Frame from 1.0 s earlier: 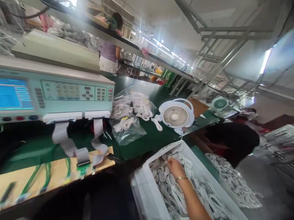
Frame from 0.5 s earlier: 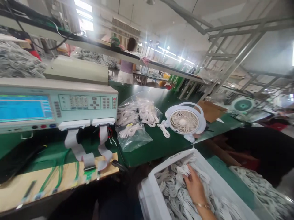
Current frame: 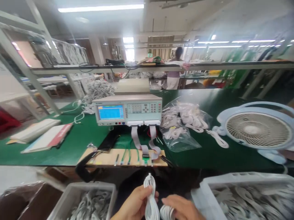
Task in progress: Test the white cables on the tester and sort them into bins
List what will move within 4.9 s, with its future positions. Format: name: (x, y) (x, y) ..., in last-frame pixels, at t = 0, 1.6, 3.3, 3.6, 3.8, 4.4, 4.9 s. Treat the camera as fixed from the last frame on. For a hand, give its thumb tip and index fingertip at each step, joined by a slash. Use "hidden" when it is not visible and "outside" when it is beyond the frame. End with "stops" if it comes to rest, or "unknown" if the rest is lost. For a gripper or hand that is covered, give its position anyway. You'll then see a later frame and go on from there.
coiled white cable: (151, 199) (150, 186) hidden hidden hidden hidden hidden
coiled white cable: (167, 213) hidden hidden (148, 192) (143, 185) (145, 202) (158, 189)
left hand: (152, 185)/(155, 189) (144, 168)/(142, 173) unknown
right hand: (171, 213)/(162, 202) (152, 166)/(150, 168) unknown

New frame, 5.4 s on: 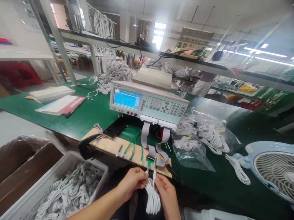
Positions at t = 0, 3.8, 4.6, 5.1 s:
coiled white cable: hidden outside (141, 192) (145, 210)
left hand: (148, 175)/(144, 177) outside (146, 195)/(147, 180) (151, 192)/(151, 194)
right hand: (155, 177)/(153, 175) outside (149, 188)/(146, 184) (154, 194)/(152, 187)

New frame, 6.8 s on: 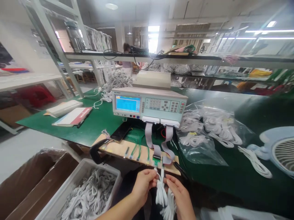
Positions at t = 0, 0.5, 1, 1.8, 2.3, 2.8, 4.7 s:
coiled white cable: (169, 207) (159, 202) (151, 199) (147, 189) (157, 191) (162, 195) (157, 191)

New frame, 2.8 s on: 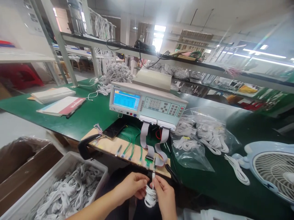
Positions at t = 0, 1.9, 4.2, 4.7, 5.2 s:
coiled white cable: (151, 196) (146, 192) (56, 210) hidden hidden
left hand: (148, 180)/(150, 181) (148, 169)/(146, 176) (93, 215)/(98, 194) (131, 205)/(134, 200) (159, 212)/(164, 191)

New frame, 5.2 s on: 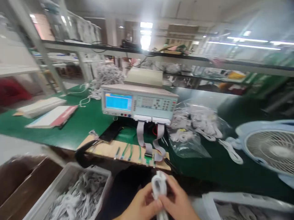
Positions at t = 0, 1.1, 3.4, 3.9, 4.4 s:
coiled white cable: (160, 193) (157, 199) (149, 202) hidden hidden
right hand: (158, 189)/(158, 175) (159, 180)/(155, 178) (145, 196)/(150, 203) outside outside/(237, 213)

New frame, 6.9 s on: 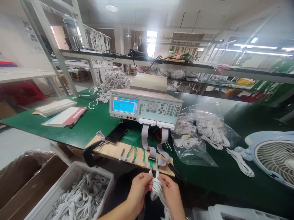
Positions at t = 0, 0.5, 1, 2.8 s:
coiled white cable: (157, 189) (150, 172) (156, 186) (155, 183)
left hand: (151, 172)/(150, 178) (151, 161)/(155, 173) (152, 169)/(153, 176) (150, 166)/(154, 173)

